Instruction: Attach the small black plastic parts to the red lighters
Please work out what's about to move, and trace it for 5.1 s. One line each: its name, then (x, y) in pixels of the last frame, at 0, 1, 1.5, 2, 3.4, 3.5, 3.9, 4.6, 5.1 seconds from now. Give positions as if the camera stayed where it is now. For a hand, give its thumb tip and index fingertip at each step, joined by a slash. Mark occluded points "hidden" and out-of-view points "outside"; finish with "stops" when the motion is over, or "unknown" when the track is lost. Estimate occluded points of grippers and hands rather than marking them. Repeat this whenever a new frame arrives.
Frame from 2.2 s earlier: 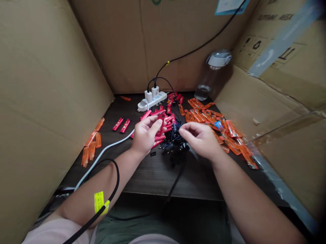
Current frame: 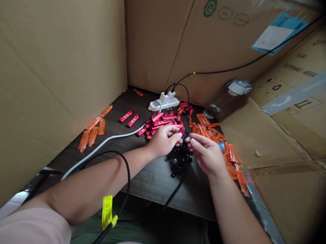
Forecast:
red lighter: (177, 135) (184, 138) (185, 138) (187, 139) (182, 136) hidden hidden hidden hidden
small black plastic part: (187, 138) (191, 137) (192, 137) (194, 137) (187, 136) hidden hidden hidden hidden
left hand: (184, 134)/(183, 136) (188, 141)/(189, 140) (188, 140)/(189, 140) (190, 143)/(191, 142) (187, 137)/(188, 138) (189, 136)/(188, 140) (183, 129)/(178, 139) (186, 132)/(178, 142) (186, 135)/(178, 143)
right hand: (190, 141)/(191, 135) (193, 141)/(194, 137) (193, 141)/(194, 139) (195, 141)/(196, 139) (189, 144)/(187, 136) (189, 145)/(186, 136) (180, 149)/(175, 146) (171, 159)/(166, 156) (171, 160)/(166, 157)

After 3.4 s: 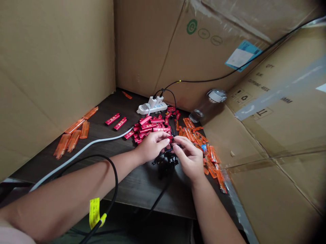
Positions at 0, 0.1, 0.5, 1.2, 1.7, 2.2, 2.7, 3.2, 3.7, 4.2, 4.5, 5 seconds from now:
red lighter: (169, 139) hidden hidden hidden hidden (161, 146) (160, 143) (163, 152) stops
left hand: (173, 140)/(174, 141) (175, 140)/(173, 143) (169, 133)/(164, 142) (171, 136)/(164, 145) (171, 138)/(164, 146) (169, 135)/(170, 151) (167, 131)/(167, 147) (173, 141)/(170, 158) (175, 143)/(169, 158) (174, 141)/(169, 157) (175, 141)/(171, 156) (175, 139)/(171, 155)
right hand: (175, 147)/(173, 140) (175, 148)/(172, 140) (166, 152)/(162, 149) (158, 162)/(153, 159) (158, 163)/(153, 161) (156, 162)/(155, 163) (177, 146)/(175, 148) (180, 151)/(182, 144) (180, 151)/(183, 146) (180, 147)/(182, 139) (177, 146)/(179, 142) (174, 147)/(175, 144)

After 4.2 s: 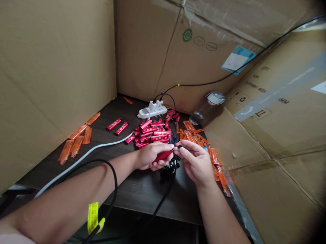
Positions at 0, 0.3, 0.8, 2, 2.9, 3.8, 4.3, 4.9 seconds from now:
red lighter: (164, 155) (164, 156) (165, 156) (162, 149) hidden (128, 129) stops
red lighter: hidden hidden hidden hidden (150, 156) (158, 151) (158, 141) (160, 143)
left hand: (174, 144)/(170, 160) (175, 144)/(171, 159) (175, 142)/(172, 158) (169, 136)/(170, 151) (129, 126)/(126, 124) (154, 154)/(151, 153) (160, 142)/(156, 144) (163, 146)/(162, 148)
right hand: (181, 149)/(182, 142) (177, 149)/(179, 145) (175, 150)/(176, 147) (177, 148)/(176, 142) (175, 144)/(172, 144) (171, 148)/(169, 149) (165, 165)/(166, 168) (166, 162)/(164, 164)

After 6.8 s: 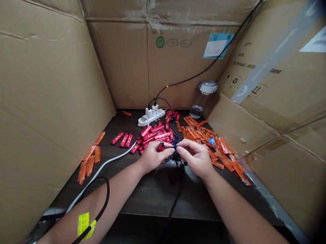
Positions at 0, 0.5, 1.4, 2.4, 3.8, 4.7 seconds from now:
red lighter: (161, 147) (165, 152) (167, 153) (169, 160) stops
small black plastic part: (175, 146) (173, 148) (170, 151) (171, 157) stops
left hand: (176, 149)/(176, 151) (175, 152)/(174, 148) (174, 155)/(177, 150) (172, 161)/(173, 163) (174, 161)/(174, 161) (178, 165)/(175, 162)
right hand: (177, 148)/(176, 148) (176, 150)/(175, 149) (174, 154)/(172, 156) (172, 162)/(173, 162) (175, 156)/(176, 160) (175, 159)/(175, 161)

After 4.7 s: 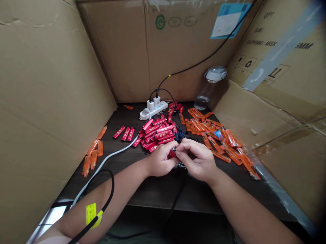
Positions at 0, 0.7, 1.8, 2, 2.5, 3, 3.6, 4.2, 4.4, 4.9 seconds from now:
red lighter: (172, 154) (173, 154) (173, 156) (173, 156) (172, 153) (173, 154) (158, 136) stops
small black plastic part: (175, 149) (175, 151) (176, 152) (175, 153) (175, 151) (175, 151) (158, 131) hidden hidden hidden
left hand: (180, 159)/(178, 156) (182, 160)/(182, 157) (179, 161)/(181, 159) (181, 162)/(183, 161) (183, 160)/(184, 159) (181, 161)/(183, 160) (166, 140)/(164, 138) (164, 137)/(161, 135) stops
right hand: (178, 153)/(178, 155) (178, 155)/(178, 158) (175, 156)/(180, 155) (174, 157)/(180, 155) (176, 153)/(180, 151) (176, 154)/(181, 153) (178, 171)/(176, 170) (180, 180)/(178, 175) (177, 178)/(174, 174) (171, 176)/(170, 176)

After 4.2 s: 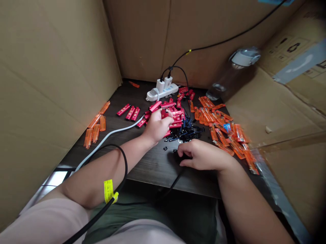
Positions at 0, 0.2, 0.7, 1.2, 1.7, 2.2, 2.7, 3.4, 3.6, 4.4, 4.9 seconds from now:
red lighter: (165, 115) (166, 115) (167, 117) (176, 124) (181, 127) (181, 125) (181, 126) (181, 127) (181, 127) (167, 118) hidden
small black plastic part: hidden hidden (171, 154) (193, 132) (198, 124) (195, 122) (190, 123) (190, 123) (190, 124) hidden hidden
left hand: (174, 120)/(172, 117) (174, 120)/(172, 117) (174, 120)/(173, 119) (183, 131)/(182, 125) (189, 131)/(187, 129) (189, 128)/(187, 124) (190, 131)/(189, 126) (190, 131)/(191, 126) (191, 131)/(191, 126) (174, 105)/(173, 116) (176, 110)/(173, 121)
right hand: (182, 165)/(181, 160) (180, 162)/(177, 158) (174, 160)/(172, 160) (195, 130)/(191, 133) (200, 124)/(196, 119) (199, 124)/(197, 120) (192, 127)/(194, 123) (192, 127)/(193, 125) (192, 128)/(193, 126) (182, 137)/(181, 141) (180, 142)/(179, 144)

